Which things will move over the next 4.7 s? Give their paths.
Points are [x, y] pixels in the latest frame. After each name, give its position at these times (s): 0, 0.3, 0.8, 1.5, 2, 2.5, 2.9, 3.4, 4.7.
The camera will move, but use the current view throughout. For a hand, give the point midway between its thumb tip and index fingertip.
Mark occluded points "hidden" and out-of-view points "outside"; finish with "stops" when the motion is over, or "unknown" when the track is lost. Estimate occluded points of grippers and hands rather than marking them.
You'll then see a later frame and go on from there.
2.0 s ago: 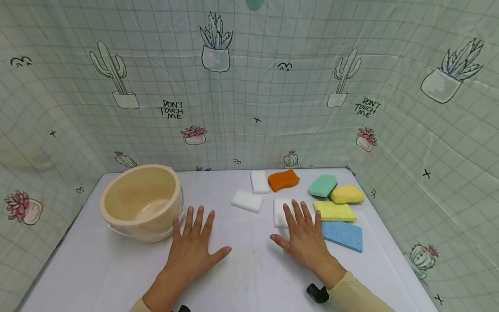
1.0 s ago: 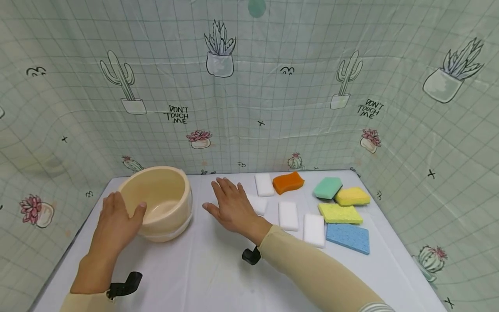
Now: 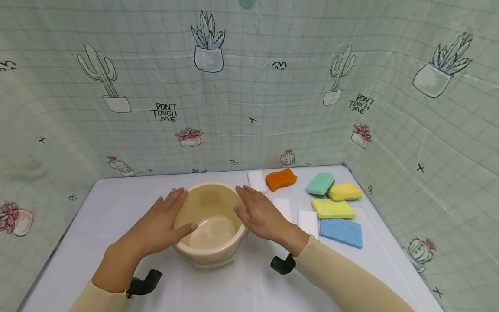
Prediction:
beige plastic bucket: [210, 224] [214, 225] [212, 220] [211, 219] [215, 215] stops
flat blue sponge: [341, 232] [341, 232] [341, 232] [341, 232] [341, 232] [341, 232] [339, 228] [343, 230] [228, 200]
left hand: [195, 206] [188, 207] [181, 208] [184, 208] [184, 208] [185, 208] [185, 208] [186, 208] [195, 205]
right hand: [238, 195] [239, 198] [239, 198] [239, 198] [284, 203] [350, 226] [348, 230] [358, 232] [242, 198]

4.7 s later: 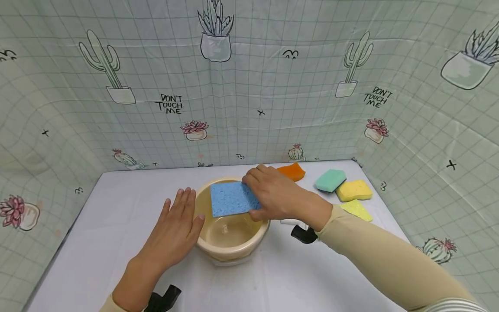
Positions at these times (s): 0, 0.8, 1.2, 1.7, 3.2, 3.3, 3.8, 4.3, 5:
flat blue sponge: [235, 198] [224, 212] [230, 237] stops
flat lemon-yellow sponge: [356, 211] [356, 211] [356, 211] [356, 211] [336, 196] [333, 195] [313, 187] [270, 175] [225, 208]
right hand: [249, 195] [239, 210] [238, 206] [311, 191] [346, 195] [343, 194] [324, 186] [283, 178] [240, 206]

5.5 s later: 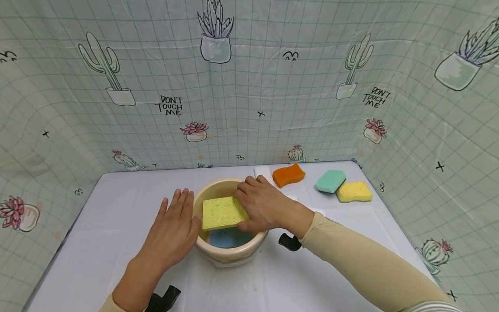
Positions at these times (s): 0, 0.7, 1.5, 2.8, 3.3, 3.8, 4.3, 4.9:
flat lemon-yellow sponge: [225, 213] [230, 238] stops
thick wavy yellow sponge: [354, 192] [354, 192] [354, 192] [355, 204] [326, 190] [260, 172] [230, 207] [230, 212]
right hand: [238, 209] [243, 199] [338, 172] [364, 201] [334, 192] [271, 174] [241, 203] [240, 209]

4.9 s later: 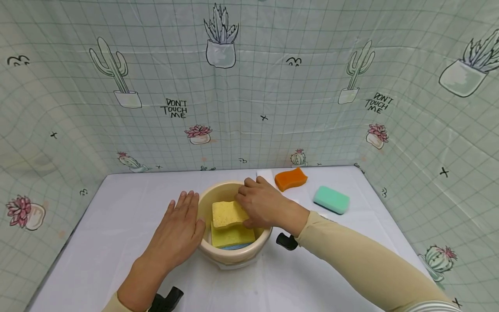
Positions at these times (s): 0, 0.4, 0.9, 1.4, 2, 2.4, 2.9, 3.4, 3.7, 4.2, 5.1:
thick wavy yellow sponge: [232, 214] [234, 224] stops
mint green sponge: [331, 199] [331, 199] [331, 199] [331, 199] [328, 199] [329, 199] [326, 191] [304, 176] [266, 170] [231, 208] [229, 216]
right hand: [242, 212] [242, 210] [273, 179] [317, 175] [337, 197] [338, 202] [335, 194] [313, 179] [277, 174] [241, 206] [239, 213]

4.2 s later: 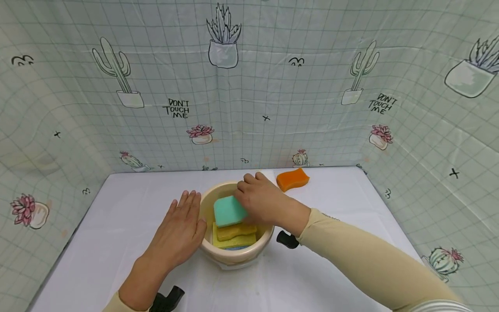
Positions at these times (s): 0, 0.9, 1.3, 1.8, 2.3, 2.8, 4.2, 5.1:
mint green sponge: [232, 210] [232, 216] [232, 222] stops
wavy orange sponge: [292, 179] [292, 179] [292, 179] [292, 179] [288, 180] [300, 177] [235, 196] [230, 209]
right hand: [242, 207] [240, 214] [279, 170] [300, 172] [297, 176] [311, 177] [246, 195] [240, 208]

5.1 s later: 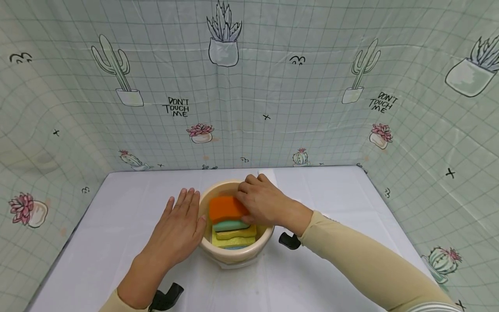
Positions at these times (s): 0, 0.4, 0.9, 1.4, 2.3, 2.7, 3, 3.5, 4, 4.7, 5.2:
white foam sponge: [320, 231] [320, 231] [320, 231] [318, 223] [340, 213] [339, 211] [338, 210] [329, 203] [310, 192] [253, 195] [234, 220]
right hand: [240, 207] [250, 196] [301, 205] [315, 229] [348, 217] [348, 215] [346, 213] [338, 206] [318, 194] [263, 197] [246, 219]

